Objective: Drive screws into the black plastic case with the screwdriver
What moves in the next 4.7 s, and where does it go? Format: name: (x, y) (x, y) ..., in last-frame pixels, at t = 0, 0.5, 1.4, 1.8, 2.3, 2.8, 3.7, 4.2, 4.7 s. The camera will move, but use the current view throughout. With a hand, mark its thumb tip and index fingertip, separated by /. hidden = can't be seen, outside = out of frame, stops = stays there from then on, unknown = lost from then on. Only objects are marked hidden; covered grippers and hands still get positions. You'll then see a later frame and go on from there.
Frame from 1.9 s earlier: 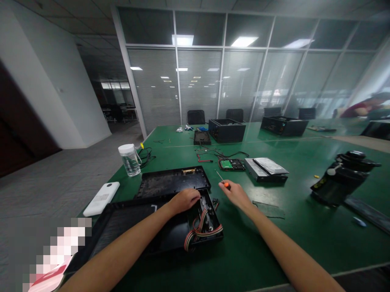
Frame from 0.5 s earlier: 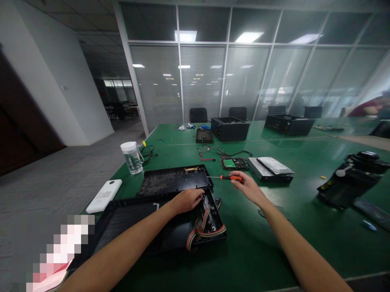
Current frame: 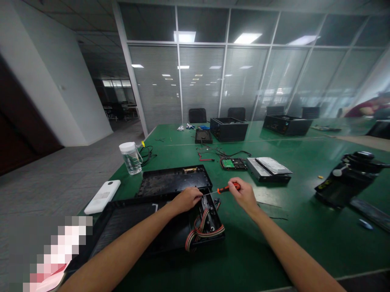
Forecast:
orange-handled screwdriver: (221, 190) (220, 191) (206, 185) (205, 187) (205, 187) (226, 174) (224, 268) (238, 256) (233, 226)
black plastic case with ribbon cables: (154, 227) (153, 228) (154, 227) (153, 228) (152, 228) (152, 226) (153, 226) (167, 225) (162, 183)
black plastic panel with small gold board: (174, 180) (174, 180) (174, 180) (174, 180) (174, 180) (174, 180) (175, 180) (173, 178) (165, 223)
left hand: (201, 199)/(205, 200) (200, 199)/(205, 199) (200, 199)/(203, 200) (200, 199)/(203, 200) (200, 199)/(203, 200) (199, 200)/(203, 200) (182, 188)/(176, 190) (177, 193)/(181, 190) (168, 263)/(168, 262)
right hand: (230, 184)/(229, 187) (226, 186)/(226, 188) (204, 171)/(212, 174) (203, 173)/(208, 175) (203, 175)/(210, 176) (237, 175)/(231, 175) (220, 254)/(218, 248) (236, 245)/(234, 243) (211, 199)/(203, 188)

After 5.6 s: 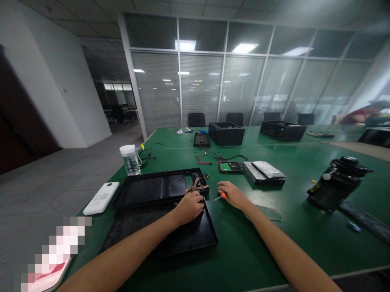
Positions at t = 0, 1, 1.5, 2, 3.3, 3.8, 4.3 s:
orange-handled screwdriver: (223, 195) (222, 186) (220, 191) (215, 193) (206, 189) (231, 170) (231, 290)
left hand: (206, 210)/(204, 209) (202, 205)/(202, 208) (200, 205)/(203, 200) (201, 205)/(204, 198) (201, 205)/(204, 196) (205, 219)/(209, 200) (173, 200)/(171, 198)
right hand: (222, 191)/(218, 191) (222, 191)/(223, 187) (228, 180)/(228, 184) (217, 184)/(222, 189) (204, 177)/(207, 180) (233, 175)/(232, 173) (223, 271)/(216, 262)

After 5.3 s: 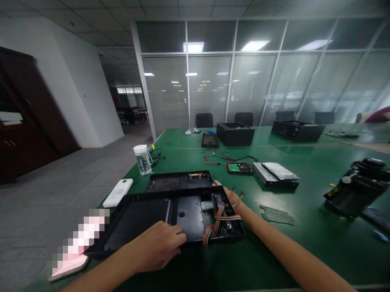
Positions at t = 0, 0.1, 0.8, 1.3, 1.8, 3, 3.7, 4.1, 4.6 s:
orange-handled screwdriver: hidden hidden (238, 186) (231, 189) (233, 187) (230, 178) (223, 188) (215, 186) (212, 184)
black plastic case with ribbon cables: (171, 219) (172, 221) (164, 218) stops
left hand: (177, 251)/(179, 246) (177, 257)/(180, 251) (188, 205)/(191, 199) (190, 199)/(191, 201) (205, 194)/(207, 194) (206, 197)/(209, 198) stops
right hand: (217, 197)/(213, 190) (228, 193)/(222, 188) (238, 187)/(236, 187) (230, 189)/(228, 189) (231, 188)/(229, 188) (232, 186)/(234, 183) (232, 180)/(230, 183) (217, 177)/(223, 179) (210, 173)/(220, 177)

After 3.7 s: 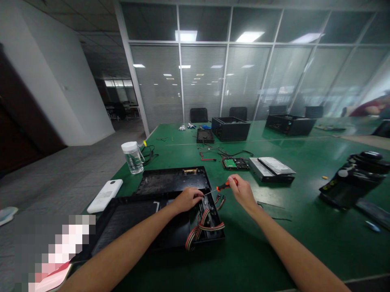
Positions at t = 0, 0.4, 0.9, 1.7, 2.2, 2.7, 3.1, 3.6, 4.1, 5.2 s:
orange-handled screwdriver: (220, 187) (211, 187) (208, 185) (208, 185) (223, 186) (243, 200) (242, 272) (233, 239) hidden (229, 189)
black plastic case with ribbon cables: (155, 223) (154, 224) (155, 223) (155, 225) (155, 224) (155, 225) (168, 230) (171, 221) (166, 178) (165, 184)
black plastic panel with small gold board: (173, 180) (173, 180) (173, 180) (173, 180) (173, 180) (173, 180) (174, 181) (171, 176) (165, 218) (169, 225)
left hand: (202, 199)/(205, 198) (202, 199)/(205, 199) (202, 199)/(205, 198) (200, 199)/(204, 199) (199, 199)/(204, 198) (182, 215)/(179, 211) (182, 193)/(180, 190) (178, 193)/(179, 189) (172, 255)/(174, 249) (209, 206)/(206, 207)
right hand: (230, 179)/(228, 182) (214, 177)/(220, 179) (206, 173)/(216, 176) (204, 174)/(213, 175) (232, 177)/(227, 183) (230, 196)/(232, 207) (238, 264)/(236, 259) (235, 236)/(232, 233) (215, 193)/(206, 181) (227, 191)/(225, 190)

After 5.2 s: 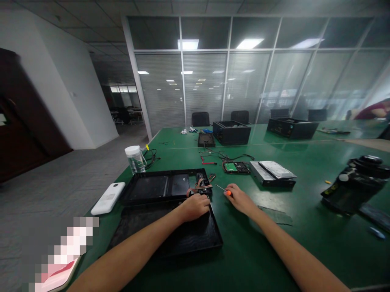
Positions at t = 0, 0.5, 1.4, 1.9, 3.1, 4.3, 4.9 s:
orange-handled screwdriver: (228, 192) (227, 193) (228, 193) (227, 180) (222, 194) (208, 191) (209, 191)
left hand: (208, 209)/(205, 210) (210, 209)/(207, 211) (206, 204)/(209, 206) (206, 205)/(206, 209) (205, 206)/(207, 201) stops
right hand: (226, 194)/(224, 193) (225, 194)/(223, 195) (224, 193)/(222, 194) (232, 190)/(229, 182) (229, 188)/(228, 190) (205, 180)/(211, 182) (206, 177)/(212, 179)

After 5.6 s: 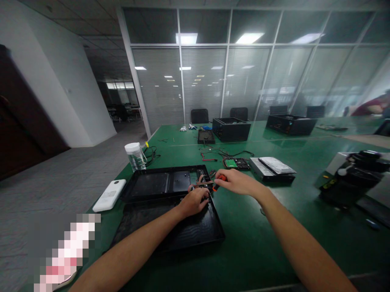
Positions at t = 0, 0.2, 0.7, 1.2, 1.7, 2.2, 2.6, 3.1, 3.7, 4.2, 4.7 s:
orange-handled screwdriver: (216, 186) (233, 185) (250, 192) (246, 275) (219, 222) (231, 195) (238, 180) (218, 192) (225, 185) (228, 184) (231, 181)
black plastic case with ribbon cables: (167, 183) (167, 183) (167, 183) (168, 181) (166, 183) (166, 220) (167, 228) (166, 225) (161, 225) stops
black plastic panel with small gold board: (170, 225) (169, 226) (169, 226) (174, 232) (175, 213) (176, 178) (176, 182) stops
left hand: (207, 202)/(210, 196) (207, 202)/(210, 200) (212, 215)/(213, 209) (180, 199)/(180, 187) (180, 199)/(180, 194) (180, 252)/(180, 248) (180, 262)/(182, 256) (184, 200)/(185, 202) (203, 194)/(203, 194) (204, 198)/(205, 196) (206, 199)/(209, 200)
right hand: (216, 182)/(218, 181) (242, 180)/(236, 182) (238, 190)/(241, 204) (240, 265)/(236, 256) (219, 225)/(222, 220) (219, 191)/(218, 185) (235, 181)/(238, 184) (215, 193)/(219, 200) (218, 186)/(223, 195) (221, 183)/(226, 193) (225, 180)/(225, 189)

